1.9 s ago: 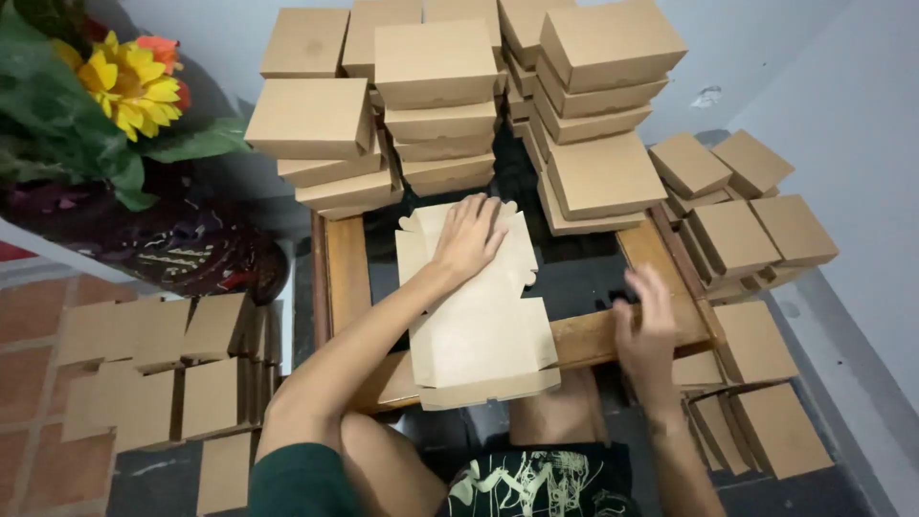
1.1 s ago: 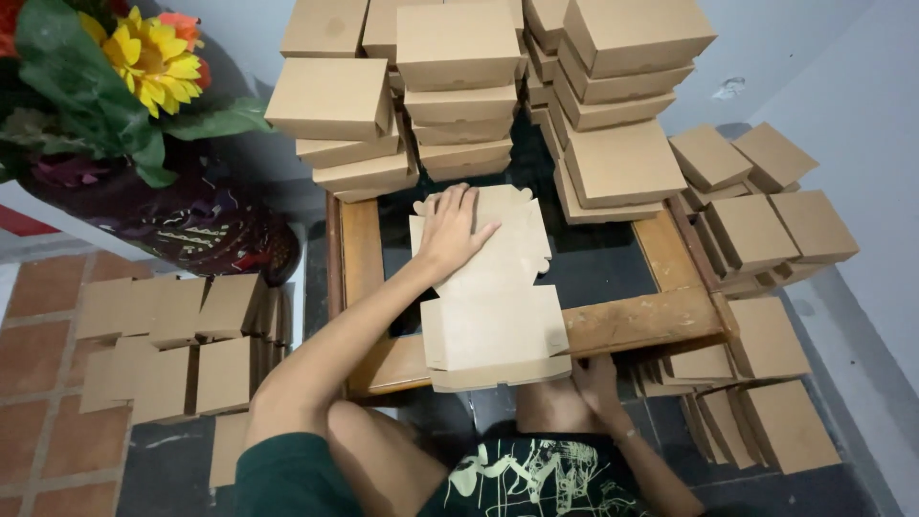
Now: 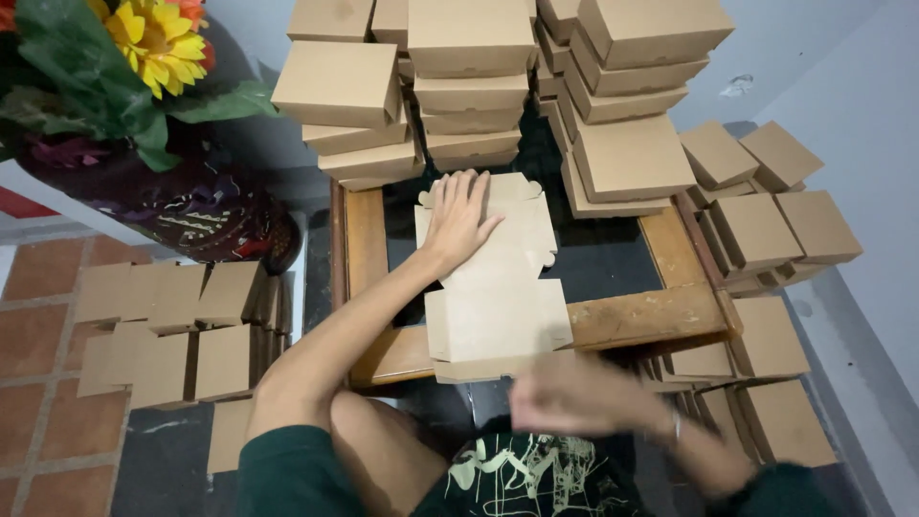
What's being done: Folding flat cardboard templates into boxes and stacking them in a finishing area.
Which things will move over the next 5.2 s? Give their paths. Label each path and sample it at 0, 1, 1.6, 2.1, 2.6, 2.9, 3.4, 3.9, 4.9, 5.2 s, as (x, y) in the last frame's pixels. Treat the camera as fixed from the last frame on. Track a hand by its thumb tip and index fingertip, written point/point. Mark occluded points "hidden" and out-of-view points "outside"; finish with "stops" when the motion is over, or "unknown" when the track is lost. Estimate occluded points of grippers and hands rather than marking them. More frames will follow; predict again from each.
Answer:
left hand: (501, 218)/(486, 176) (471, 214)/(469, 179) (445, 210)/(461, 176) (441, 210)/(447, 218) (438, 215)/(462, 206) (450, 227)/(462, 208) (461, 230)/(463, 206) (456, 233)/(459, 214) stops
right hand: (524, 416)/(535, 413) (505, 202)/(502, 175) (517, 201)/(512, 179) (523, 199)/(514, 204) (523, 203)/(508, 207) (515, 210)/(504, 208) (495, 226)/(495, 202) (471, 236)/(463, 206) (502, 228)/(501, 203) (510, 223)/(520, 199)

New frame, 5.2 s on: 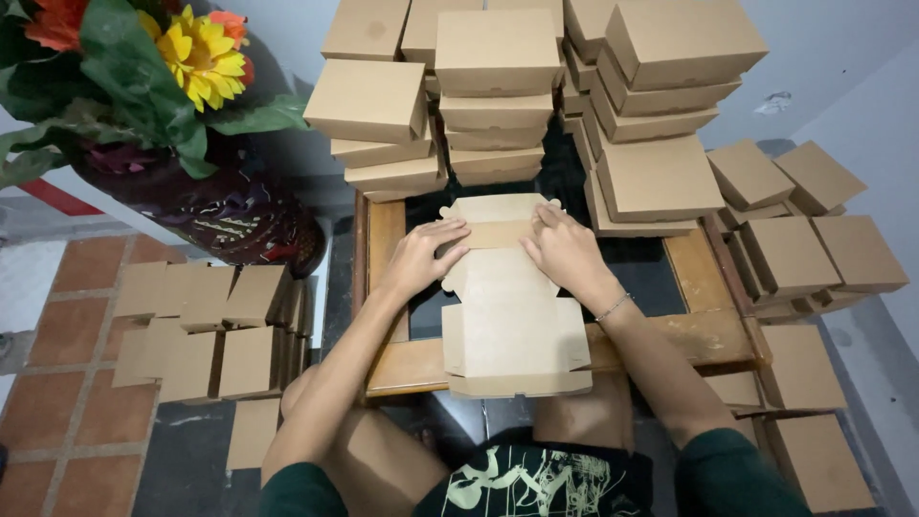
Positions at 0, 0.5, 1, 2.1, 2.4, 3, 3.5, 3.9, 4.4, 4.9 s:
right hand: (524, 243)/(534, 219) (497, 251)/(508, 220) (480, 262)/(470, 230) (519, 251)/(538, 216) (518, 249)/(535, 215) (472, 259)/(470, 219) (461, 261)/(459, 217) (482, 265)/(476, 218) (503, 262)/(504, 218) (509, 261)/(523, 213)

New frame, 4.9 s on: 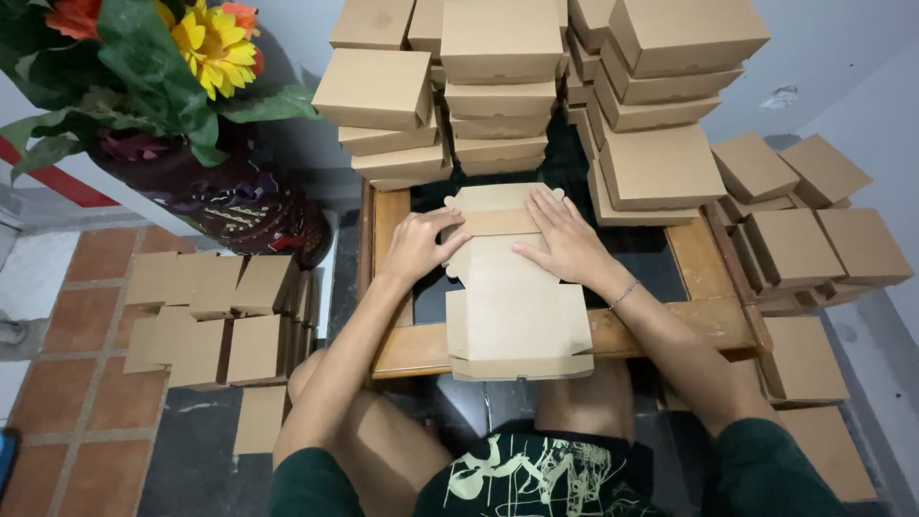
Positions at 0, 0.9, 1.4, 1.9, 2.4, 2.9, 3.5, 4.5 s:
left hand: (467, 235)/(463, 220) (465, 226)/(462, 211) (460, 224)/(461, 207) (459, 223)/(460, 208) (459, 222)/(459, 207) (473, 210)/(475, 209) (485, 199)/(479, 196) (485, 216)/(473, 171)
right hand: (513, 248)/(528, 201) (540, 213)/(535, 211) (540, 204)/(541, 195) (541, 211)/(545, 211) (539, 213)/(546, 214) (533, 218)/(541, 218) stops

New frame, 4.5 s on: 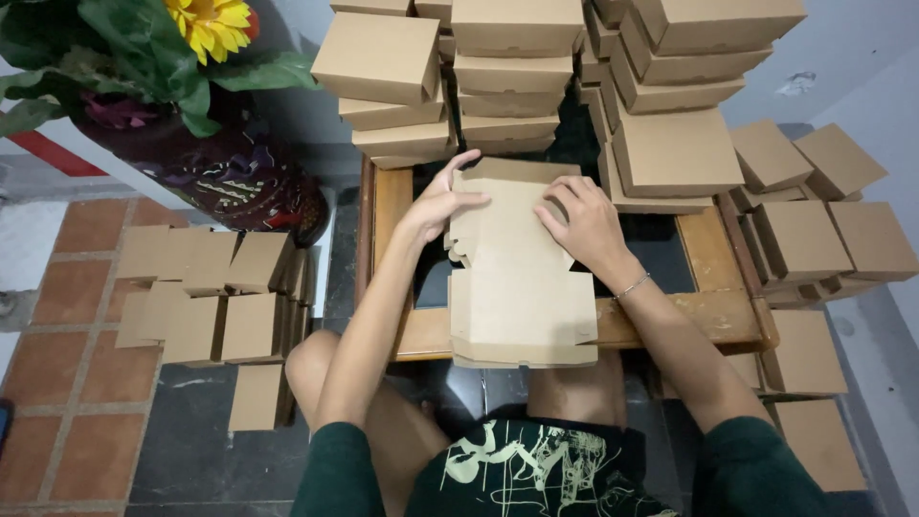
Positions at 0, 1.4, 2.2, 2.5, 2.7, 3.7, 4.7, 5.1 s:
flat brown cardboard box template: (520, 261) (519, 235) (519, 242) (519, 245) (517, 246) (516, 246) (516, 241) (514, 238)
left hand: (491, 199)/(480, 151) (471, 157)/(480, 148) (452, 130)/(481, 169) (486, 123)/(488, 161) (503, 132)/(513, 174) (531, 213)/(547, 200) (559, 174)/(531, 184) (544, 161)/(518, 177)
right hand: (539, 207)/(546, 198) (518, 242)/(519, 212) (502, 273)/(497, 221) (502, 273)/(493, 222) (501, 275)/(493, 225) (492, 282)/(479, 232) (496, 252)/(491, 220) (501, 229)/(510, 212)

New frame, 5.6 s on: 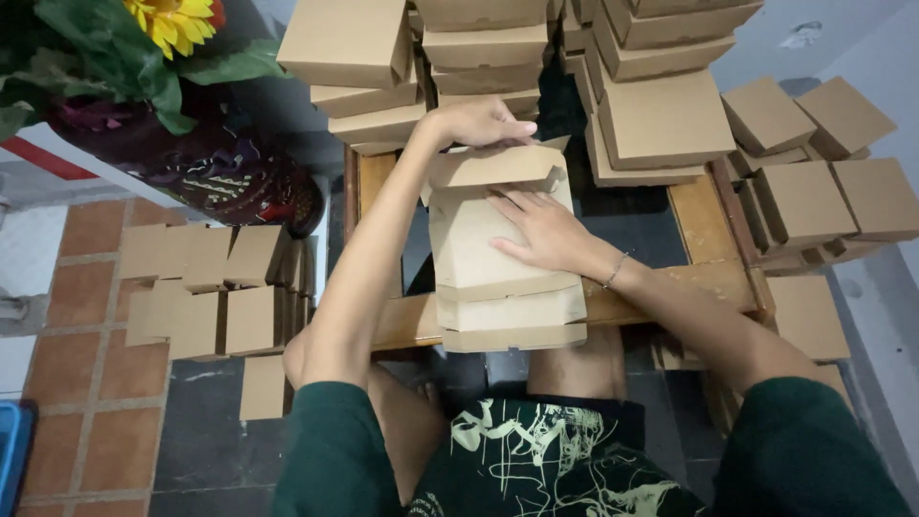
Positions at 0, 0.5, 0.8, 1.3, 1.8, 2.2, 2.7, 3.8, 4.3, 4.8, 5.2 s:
left hand: (531, 125)/(525, 144) (500, 158)/(486, 164) (508, 177)/(501, 181) (494, 183)/(499, 175) (491, 182)/(499, 175) (493, 176)/(496, 173) (497, 172)/(490, 172) (504, 162)/(489, 162) (503, 161)/(500, 161) stops
right hand: (493, 242)/(491, 202) (495, 235)/(500, 205) (502, 233)/(514, 203) (512, 226)/(530, 189) (569, 164)/(560, 180) (524, 171)/(538, 186) (518, 171)/(531, 183) (501, 187)/(519, 191) (498, 183)/(508, 163) (503, 174)/(503, 154) (505, 174)/(508, 159)

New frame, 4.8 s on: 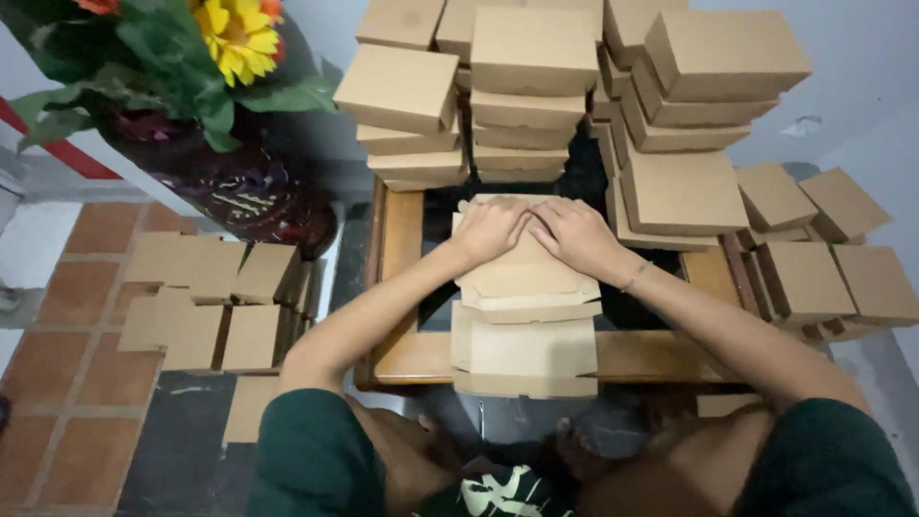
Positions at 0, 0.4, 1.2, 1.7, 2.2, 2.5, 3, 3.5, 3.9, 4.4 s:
right hand: (531, 231)/(532, 212) (533, 230)/(537, 217) (537, 226)/(538, 217) (543, 233)/(544, 219) (545, 234)/(556, 224) (516, 516)/(530, 503) (512, 462)/(499, 453) (516, 473)/(514, 472) (515, 464)/(523, 460) (541, 256)/(533, 217)

